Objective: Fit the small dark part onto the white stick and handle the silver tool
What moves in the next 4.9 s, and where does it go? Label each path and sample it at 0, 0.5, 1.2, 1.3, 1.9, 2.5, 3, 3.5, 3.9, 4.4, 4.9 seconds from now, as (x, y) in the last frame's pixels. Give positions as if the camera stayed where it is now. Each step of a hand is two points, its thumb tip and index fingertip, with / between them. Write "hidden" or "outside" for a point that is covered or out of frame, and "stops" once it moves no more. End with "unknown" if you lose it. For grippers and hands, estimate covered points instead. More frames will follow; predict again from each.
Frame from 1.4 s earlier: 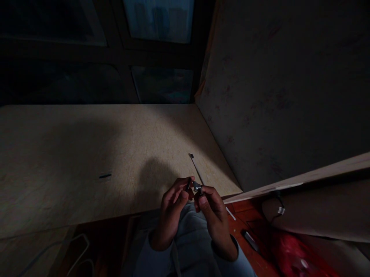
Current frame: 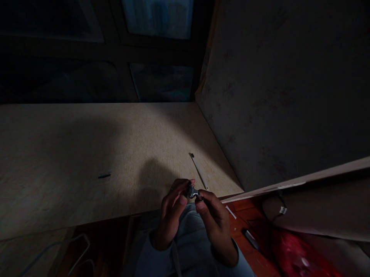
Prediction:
small dark razor cartridge: (189, 189) (188, 189) (189, 190) (188, 190) (190, 190) (190, 190) (189, 194) (191, 194) stops
left hand: (182, 197)/(191, 184) (180, 196)/(189, 183) (183, 200)/(189, 184) (184, 200)/(190, 184) (185, 199)/(191, 184) (187, 200)/(190, 183) (187, 203)/(192, 185) (190, 203)/(197, 186) (190, 204)/(197, 187) (191, 205)/(198, 188) (192, 203)/(195, 182)
right hand: (197, 203)/(195, 196) (198, 204)/(195, 195) (199, 203)/(196, 194) (199, 203)/(196, 194) (199, 204)/(196, 195) (199, 203)/(191, 195) (198, 204)/(192, 207) (199, 205)/(192, 205) (200, 206)/(194, 198) (201, 206)/(194, 198) (202, 205)/(197, 193)

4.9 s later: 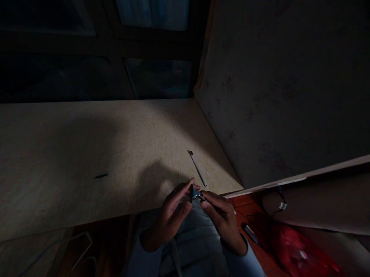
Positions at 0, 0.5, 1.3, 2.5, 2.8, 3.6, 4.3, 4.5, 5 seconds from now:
silver razor handle: (204, 199) (203, 198) (203, 199) (219, 164) (218, 166) (215, 167) stops
small dark razor cartridge: (191, 193) (191, 192) (191, 194) (211, 156) stops
left hand: (190, 203)/(193, 181) (189, 200)/(193, 184) (190, 202)/(193, 185) (175, 182)/(178, 177) (175, 182)/(179, 179) (175, 182)/(179, 180) (170, 183)/(175, 181) (141, 181)/(146, 178) (108, 183)/(99, 168)
right hand: (201, 204)/(196, 192) (202, 202)/(196, 194) (201, 202)/(194, 196) (218, 164)/(218, 165) (216, 165)/(217, 165) (201, 170)/(201, 172) (203, 173)/(205, 172) (204, 174)/(206, 172) (205, 175)/(207, 173)

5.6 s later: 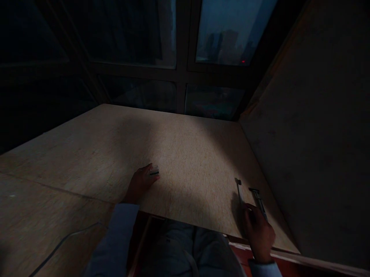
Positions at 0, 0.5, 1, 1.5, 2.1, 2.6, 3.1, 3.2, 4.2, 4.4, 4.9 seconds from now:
clear plastic blade case: (154, 172) (159, 171) (160, 173) (160, 174) (160, 175) (161, 178) (182, 187) (189, 193) (202, 199) (205, 201) (181, 183)
left hand: (158, 176)/(153, 165) (162, 176)/(158, 167) (163, 177)/(158, 168) (163, 178)/(158, 169) (162, 179)/(158, 169) (163, 182)/(159, 171) (184, 194)/(181, 179) (191, 198)/(191, 183) (207, 207)/(206, 190) (210, 211)/(209, 193) (182, 191)/(177, 178)
right hand: (245, 209)/(244, 207) (245, 208)/(243, 206) (244, 209)/(244, 207) (244, 208)/(244, 206) (244, 209)/(244, 206) (245, 208)/(245, 207) (204, 200)/(201, 194) (193, 196)/(188, 190) (207, 204)/(205, 208) (209, 203)/(203, 204) (236, 196)/(236, 189)

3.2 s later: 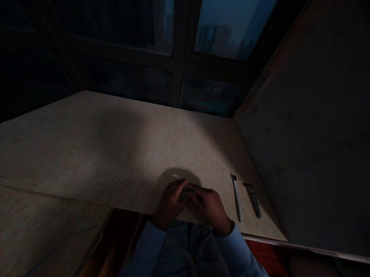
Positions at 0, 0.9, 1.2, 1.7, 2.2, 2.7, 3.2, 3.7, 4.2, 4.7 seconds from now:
silver razor handle: (255, 202) (255, 202) (255, 202) (255, 202) (243, 194) (234, 189) (168, 177) (154, 177) (163, 178) (168, 177)
small dark razor cartridge: (248, 185) (248, 185) (248, 185) (248, 185) (240, 181) (232, 178) (210, 172) (188, 167) (164, 161) (168, 163)
white toothbrush with dark bristles: (237, 198) (237, 198) (237, 198) (237, 198) (237, 198) (200, 188) (162, 179) (148, 180) (157, 178) (159, 175)
clear plastic blade case: (187, 190) (199, 196) (203, 198) (178, 180) (141, 173) (139, 171) (139, 172) (141, 171) (139, 171) (137, 172)
left hand: (188, 195)/(188, 180) (204, 203)/(203, 187) (208, 208)/(207, 190) (179, 188)/(174, 175) (143, 175)/(140, 168) (140, 176)/(138, 166) (142, 177)/(144, 171) (142, 177)/(143, 170) (141, 178)/(140, 168) (158, 186)/(157, 183)
right hand: (191, 193)/(186, 187) (204, 201)/(202, 204) (207, 199)/(201, 200) (233, 192)/(232, 184) unknown

